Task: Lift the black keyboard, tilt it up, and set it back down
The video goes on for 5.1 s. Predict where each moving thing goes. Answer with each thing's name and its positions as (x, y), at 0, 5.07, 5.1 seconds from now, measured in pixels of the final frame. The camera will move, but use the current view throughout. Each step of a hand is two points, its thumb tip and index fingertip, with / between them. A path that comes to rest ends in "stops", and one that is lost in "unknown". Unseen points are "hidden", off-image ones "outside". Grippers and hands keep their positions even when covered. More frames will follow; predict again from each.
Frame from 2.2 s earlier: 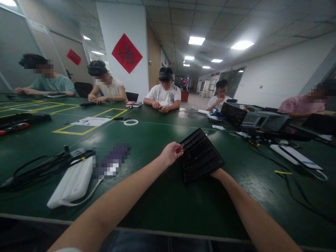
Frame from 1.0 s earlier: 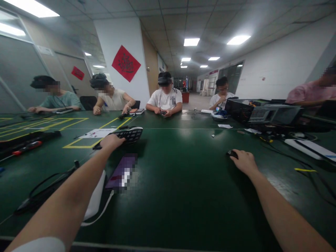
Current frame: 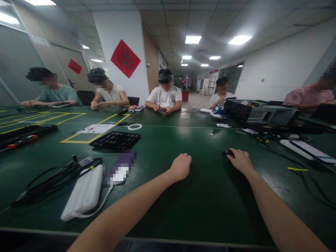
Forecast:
black keyboard: (116, 141) (208, 159) (208, 159)
left hand: (190, 163)/(191, 165) (191, 160)/(195, 161) (191, 160)/(195, 159)

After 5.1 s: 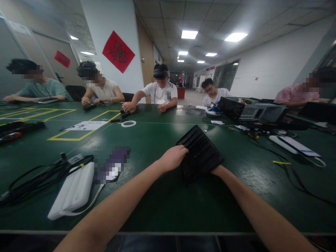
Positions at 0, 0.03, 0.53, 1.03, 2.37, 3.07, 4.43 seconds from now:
black keyboard: (200, 154) (200, 154) (199, 153) (199, 154) (200, 153) (182, 134) (106, 137)
black computer mouse: hidden hidden hidden hidden hidden (193, 157) (236, 142)
left hand: (184, 156)/(188, 157) (184, 156)/(188, 155) (186, 153)/(185, 156) (186, 153)/(186, 153) (183, 145)/(181, 147) (174, 137)/(169, 138) (103, 149)/(105, 151)

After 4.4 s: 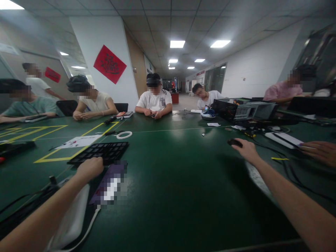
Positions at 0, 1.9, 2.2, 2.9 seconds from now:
black keyboard: (101, 153) (102, 154) (104, 152) (163, 127)
black computer mouse: (235, 143) (243, 153) (243, 152) (201, 148)
left hand: (98, 166)/(101, 168) (97, 150)/(88, 150) (106, 154)/(96, 155) (157, 134)/(155, 137)
right hand: (232, 146)/(233, 140) (242, 153)/(246, 151) (242, 153)/(245, 151) (201, 152)/(198, 144)

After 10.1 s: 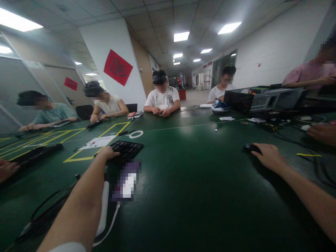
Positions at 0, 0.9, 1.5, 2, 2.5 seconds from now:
black keyboard: (123, 150) (200, 156) (207, 160) stops
left hand: (121, 151)/(112, 152) (198, 162)/(191, 154) (198, 166)/(193, 155) (179, 150)/(178, 153) (192, 157)/(192, 158)
right hand: (253, 150)/(253, 145) (205, 164)/(200, 155) (205, 164)/(199, 160) (206, 164)/(198, 158) unknown

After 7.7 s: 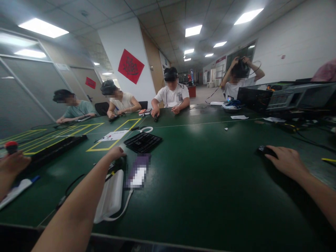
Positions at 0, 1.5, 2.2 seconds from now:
black keyboard: (143, 142) (145, 142) (200, 128)
black computer mouse: (267, 152) (266, 151) (219, 147)
left hand: (125, 154)/(123, 155) (143, 142)/(142, 141) (201, 131)/(198, 134)
right hand: (267, 153)/(267, 148) (266, 152)/(265, 147) (220, 150)/(217, 142)

